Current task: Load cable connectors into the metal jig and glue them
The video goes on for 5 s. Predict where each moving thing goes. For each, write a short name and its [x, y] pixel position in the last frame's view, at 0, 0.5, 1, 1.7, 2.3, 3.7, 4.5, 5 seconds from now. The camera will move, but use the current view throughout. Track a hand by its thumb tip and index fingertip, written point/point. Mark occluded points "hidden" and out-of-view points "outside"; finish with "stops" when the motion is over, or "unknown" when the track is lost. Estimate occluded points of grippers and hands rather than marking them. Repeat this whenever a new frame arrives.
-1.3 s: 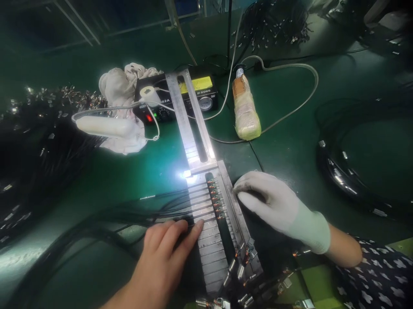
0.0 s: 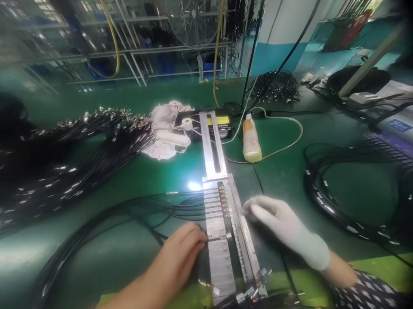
black cable with metal connector: [184, 241] [188, 214] [183, 220] hidden hidden hidden hidden hidden
black cable with metal connector: hidden hidden hidden [155, 231] [167, 245] [192, 221] hidden hidden
left hand: [201, 239]/[209, 245] [208, 221]/[217, 219] [196, 232]/[213, 224] [158, 236]/[163, 230] [185, 250]/[188, 251] [218, 235]/[225, 230] [203, 193]/[206, 185] [210, 174]/[205, 175]
right hand: [250, 208]/[244, 217] [248, 204]/[242, 211] [248, 202]/[243, 211] [249, 204]/[245, 214] [248, 204]/[244, 214] [247, 203]/[243, 211] [234, 208]/[229, 199] [237, 198]/[234, 194]

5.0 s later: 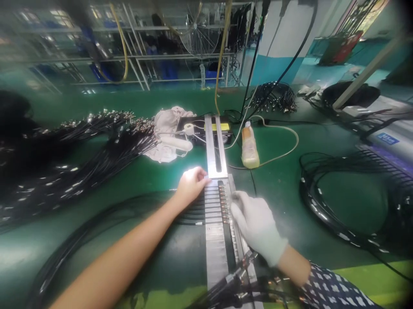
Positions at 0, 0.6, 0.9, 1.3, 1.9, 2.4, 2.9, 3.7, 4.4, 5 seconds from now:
bundle of black cables with metal connectors: [216, 293] outside outside [112, 290] [100, 275] stops
black cable with metal connector: hidden hidden hidden hidden [103, 233] [129, 253] [137, 241] [137, 242] [135, 244] [133, 246]
left hand: [209, 179]/[204, 179] outside outside/[162, 302] [118, 271]/[124, 275] [103, 252]/[106, 247] [199, 243]/[203, 249] [209, 231]/[216, 228] [206, 235]/[215, 228] [203, 236]/[214, 232] [185, 280]/[185, 281]
right hand: [235, 203]/[232, 198] [231, 210]/[228, 200] [237, 212]/[234, 199] [241, 204]/[240, 196] [241, 206]/[240, 197] [244, 204]/[239, 198] [243, 204]/[238, 199] [243, 204]/[239, 199] [243, 204]/[239, 199] [244, 212]/[239, 207]

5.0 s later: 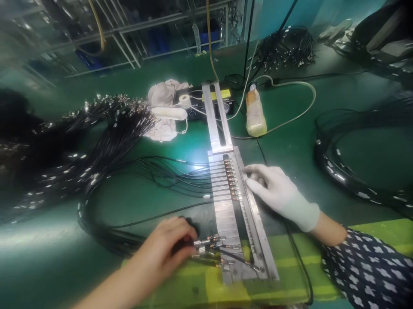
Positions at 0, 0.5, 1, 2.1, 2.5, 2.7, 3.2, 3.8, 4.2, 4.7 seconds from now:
black cable with metal connector: [168, 239] [164, 233] [161, 233] [173, 206] [162, 214] [162, 214] [162, 214] hidden hidden hidden
black cable with metal connector: hidden hidden hidden hidden hidden [170, 249] [171, 245] [175, 213] [180, 208] [176, 212]
left hand: [195, 240]/[195, 241] [182, 230]/[186, 234] [188, 228]/[192, 231] [206, 213]/[223, 205] [199, 238]/[209, 229] [194, 256]/[201, 251] [188, 245]/[185, 254] [204, 220]/[218, 214] [209, 219]/[222, 210] [199, 221]/[220, 211]
right hand: [249, 180]/[244, 177] [248, 180]/[244, 177] [249, 181]/[245, 177] [244, 196]/[241, 181] [244, 196]/[241, 181] [244, 196]/[241, 181] [245, 195]/[241, 181] [245, 194]/[241, 182] stops

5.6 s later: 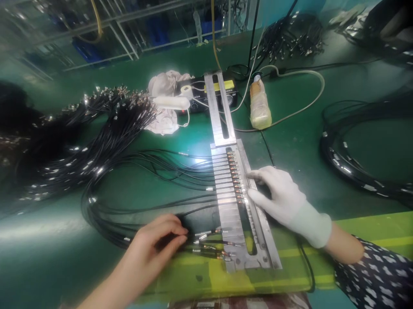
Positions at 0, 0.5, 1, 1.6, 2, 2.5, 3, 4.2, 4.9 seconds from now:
black cable with metal connector: [165, 240] [170, 228] [168, 227] [183, 206] [181, 207] [170, 212] [170, 212] hidden hidden
black cable with metal connector: hidden hidden hidden hidden hidden [173, 243] [161, 249] [188, 213] [190, 207]
left hand: [182, 235]/[186, 239] [186, 228]/[190, 226] [188, 225]/[195, 224] [204, 213]/[221, 207] [202, 217]/[221, 207] [190, 241]/[192, 237] [176, 249]/[179, 251] [216, 213]/[229, 210] [217, 212]/[230, 209]

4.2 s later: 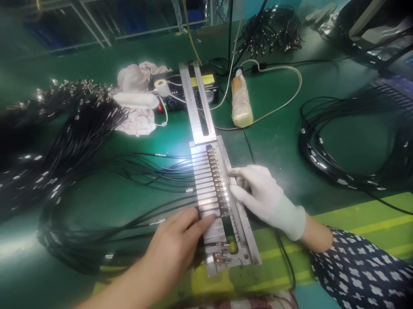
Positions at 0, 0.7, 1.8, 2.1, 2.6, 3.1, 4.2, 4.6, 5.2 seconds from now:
black cable with metal connector: [165, 228] [167, 220] hidden hidden hidden hidden hidden hidden hidden
black cable with metal connector: hidden hidden hidden hidden hidden [165, 259] [173, 243] [171, 243] hidden
left hand: [196, 224]/[211, 218] [198, 222]/[212, 217] [193, 233]/[205, 227] [197, 231]/[205, 222] [187, 237]/[208, 222] [187, 256]/[193, 257] [193, 246]/[214, 230] [185, 246]/[209, 231] [188, 282]/[200, 285]

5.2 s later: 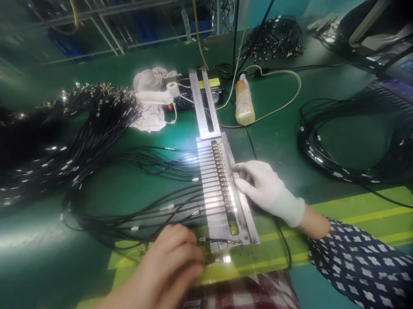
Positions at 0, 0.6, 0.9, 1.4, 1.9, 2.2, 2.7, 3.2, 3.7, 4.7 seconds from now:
black cable with metal connector: [181, 240] [173, 241] [177, 232] [179, 222] [183, 219] [180, 221] hidden hidden hidden hidden
black cable with metal connector: hidden [193, 268] [193, 268] [193, 268] [193, 268] [193, 268] [171, 276] [170, 273] [173, 239] [183, 227]
left hand: [194, 251]/[204, 254] [173, 246]/[178, 241] [198, 234]/[205, 234] [196, 228]/[204, 225] [199, 228]/[213, 221] [190, 232]/[210, 220] [191, 271]/[193, 277] [179, 273]/[183, 274] [190, 240]/[213, 232] [193, 242]/[213, 227]

